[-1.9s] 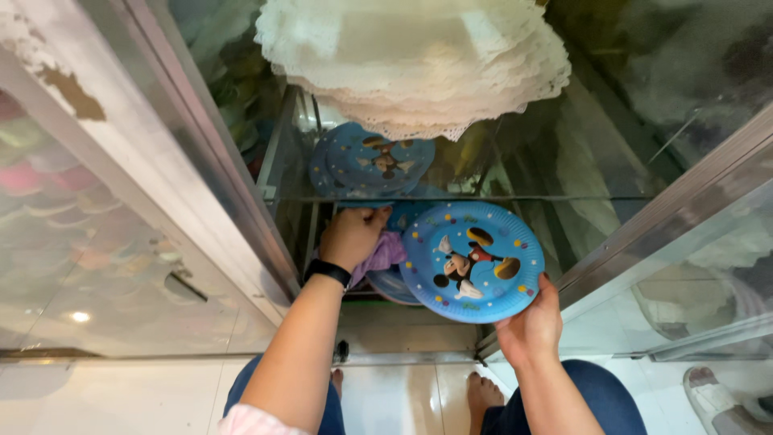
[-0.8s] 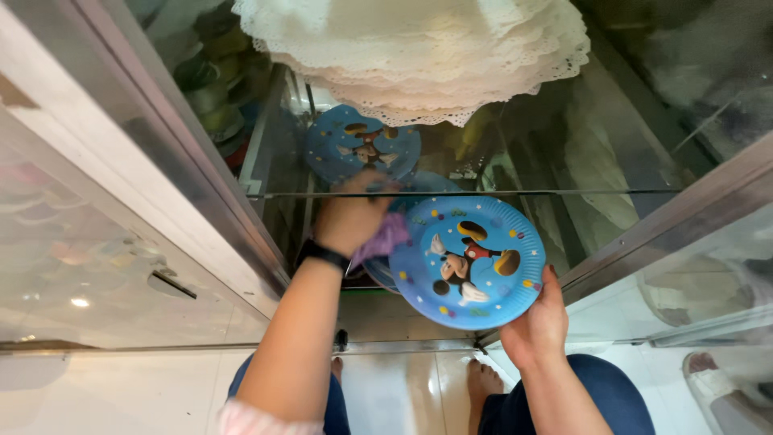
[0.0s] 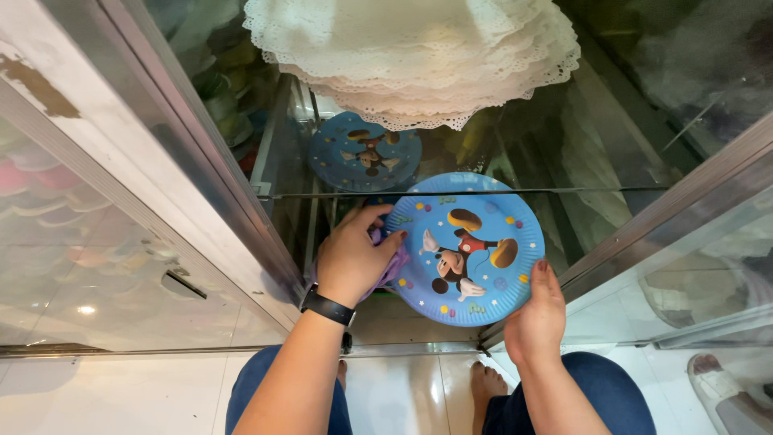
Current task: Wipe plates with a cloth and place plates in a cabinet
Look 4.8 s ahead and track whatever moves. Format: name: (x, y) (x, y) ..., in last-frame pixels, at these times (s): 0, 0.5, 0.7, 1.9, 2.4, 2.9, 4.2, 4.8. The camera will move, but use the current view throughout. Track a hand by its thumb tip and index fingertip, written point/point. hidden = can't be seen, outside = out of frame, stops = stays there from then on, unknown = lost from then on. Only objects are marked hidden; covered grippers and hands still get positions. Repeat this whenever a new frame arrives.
purple cloth: (389, 263) (382, 277) (369, 259) (377, 250) (394, 274) (398, 268) (380, 226) (391, 272)
blue Mickey Mouse paper plate: (465, 256) (468, 259) (473, 251) (355, 132) (355, 132) (355, 132) hidden hidden
blue Mickey Mouse paper plate: hidden hidden (463, 281) (485, 259) (485, 255) (468, 203) (367, 150) (367, 150)
left hand: (402, 240)/(392, 216) (394, 235)/(392, 238) (373, 216)/(373, 213) (372, 211)/(371, 206) (407, 230)/(413, 238) (406, 226)/(412, 223) (384, 203)/(365, 166) (422, 281)/(405, 254)
right hand: (543, 270)/(527, 255) (549, 268)/(534, 256) (533, 267)/(532, 261) (539, 270)/(549, 252) (549, 270)/(553, 248) (562, 269)/(548, 244) (424, 335)/(420, 321) (430, 300)/(430, 276)

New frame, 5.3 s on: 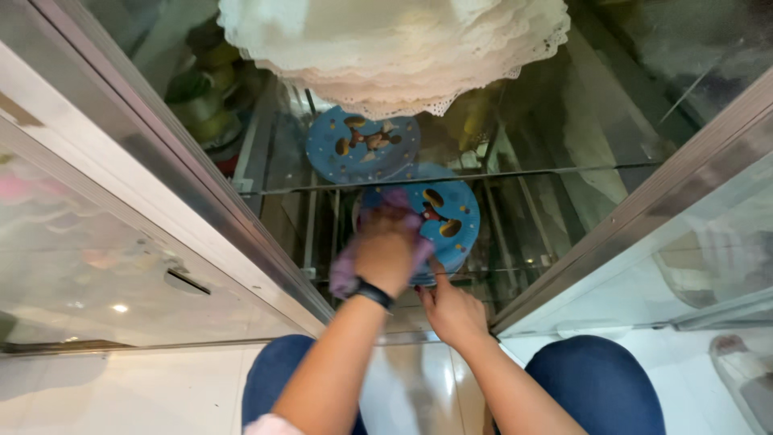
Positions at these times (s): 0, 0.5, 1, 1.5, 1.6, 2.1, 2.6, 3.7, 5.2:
purple cloth: (393, 236) (514, 282) (358, 213) (308, 232) (306, 230) (306, 230) (306, 230) (352, 217) (325, 231)
blue Mickey Mouse paper plate: (424, 224) (424, 224) (424, 224) (421, 248) (419, 264) (523, 272) (468, 233) (485, 237) (359, 141)
left hand: (430, 248)/(421, 231) (536, 288)/(550, 289) (378, 229)/(387, 210) (398, 240)/(401, 227) (406, 241)/(409, 231) (424, 320)/(444, 293) (396, 258)/(402, 214) (380, 245)/(380, 225) (403, 223)/(389, 204)
right hand: (426, 296)/(431, 274) (438, 294)/(438, 286) (431, 283)/(424, 268) (432, 305)/(422, 298) (432, 313)/(423, 309) (621, 261)/(604, 258) (519, 262)/(543, 222) (536, 241)/(545, 240) (522, 242)/(523, 236)

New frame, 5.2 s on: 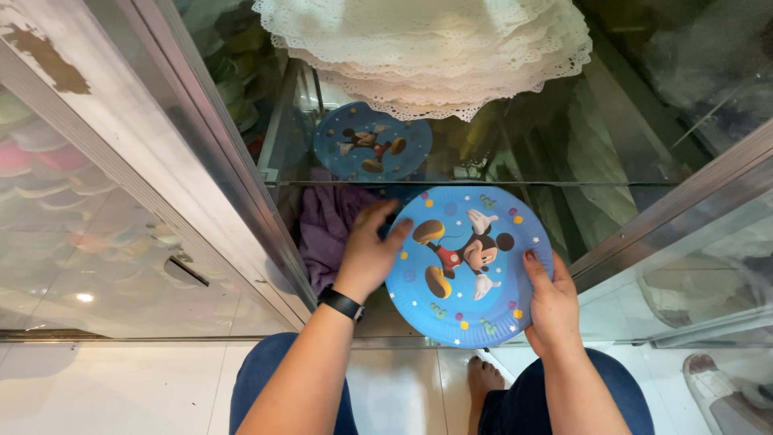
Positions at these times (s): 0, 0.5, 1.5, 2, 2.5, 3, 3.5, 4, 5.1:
purple cloth: (329, 227) (329, 227) (342, 212) (460, 232) (370, 209) (327, 225) (327, 225) (327, 225) (340, 208)
blue Mickey Mouse paper plate: (469, 266) (475, 262) (481, 256) (439, 275) (488, 247) (461, 243) (372, 139) stops
left hand: (411, 226)/(396, 207) (427, 245)/(406, 200) (364, 239)/(360, 213) (443, 272)/(460, 256) (366, 238)/(384, 230) (417, 222)/(418, 210) (385, 214)/(379, 197) (410, 239)/(421, 230) (386, 252)/(367, 223)
right hand: (526, 252)/(526, 248) (519, 255)/(529, 249) (543, 251)/(543, 258) (511, 268)/(509, 256) (575, 260)/(565, 249) (570, 259)/(556, 245) (462, 303)/(453, 294) (427, 300)/(435, 261) (437, 286)/(431, 270)

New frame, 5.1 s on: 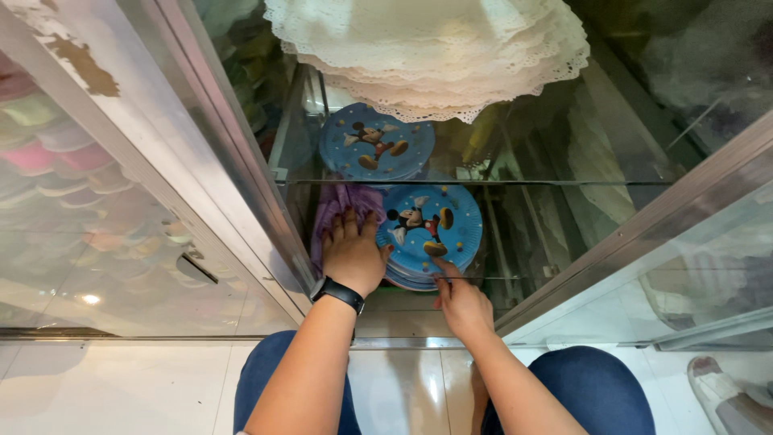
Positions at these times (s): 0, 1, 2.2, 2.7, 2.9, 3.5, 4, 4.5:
purple cloth: (345, 208) (345, 208) (421, 225) (477, 279) (431, 249) (450, 244) (443, 249) (424, 332)
blue Mickey Mouse paper plate: (426, 228) (426, 228) (392, 383) (409, 348) (416, 333) (439, 284) (438, 284) (524, 242)
left hand: (390, 252)/(371, 224) (392, 251)/(374, 219) (435, 274)/(437, 253) (434, 275)/(478, 265) (380, 258)/(418, 239) (426, 284)/(465, 267) (417, 276)/(452, 270) (449, 278)/(435, 302)
right hand: (441, 285)/(434, 270) (460, 275)/(449, 291) outside/(390, 428) unknown

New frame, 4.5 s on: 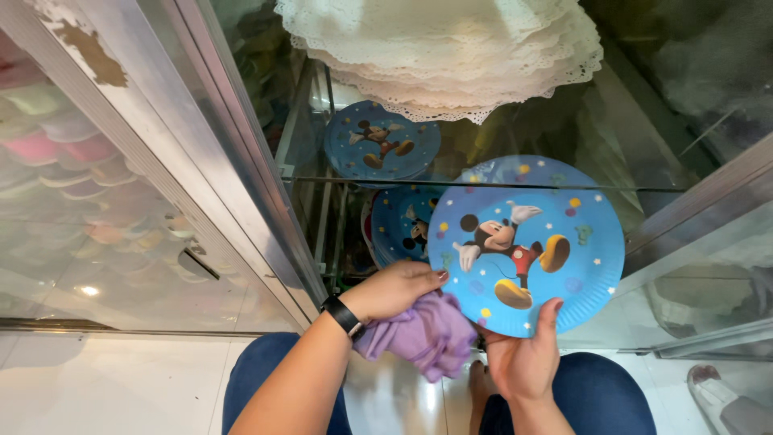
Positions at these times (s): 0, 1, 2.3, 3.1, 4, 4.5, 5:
purple cloth: (423, 335) (384, 210) (351, 235) stops
blue Mickey Mouse paper plate: (525, 247) (379, 144) stops
blue Mickey Mouse paper plate: (417, 228) (417, 228) (417, 228) (417, 228) (417, 228) (434, 244) (405, 346)
left hand: (450, 281)/(435, 304) (375, 215)/(373, 205) (441, 318)/(445, 313) (440, 322)/(439, 293) (448, 318)/(458, 270) (446, 321)/(445, 309) (436, 267)/(447, 265)
right hand: (562, 305)/(528, 269) (459, 326)/(453, 305) (485, 325)/(473, 319) (486, 325)/(471, 318) (484, 326)/(470, 319) (484, 325)/(471, 318) (432, 378)/(448, 343)

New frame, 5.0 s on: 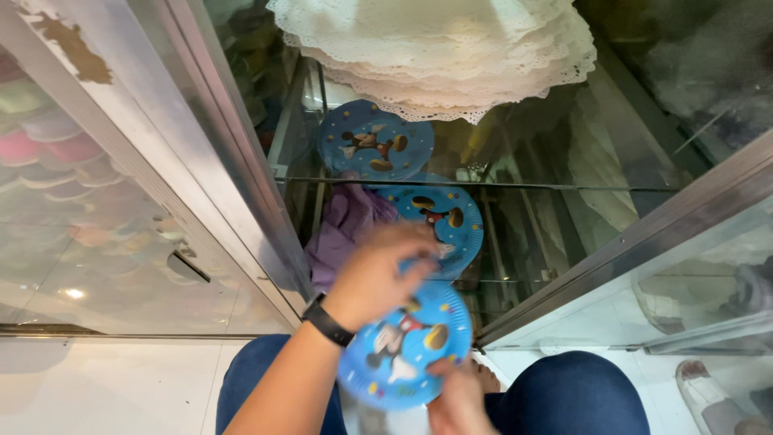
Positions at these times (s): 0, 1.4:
purple cloth: (345, 227) (420, 265)
blue Mickey Mouse paper plate: (405, 343) (504, 218)
left hand: (433, 264)/(444, 262) (402, 272)/(413, 264)
right hand: (427, 376)/(444, 340) (579, 268)/(558, 235)

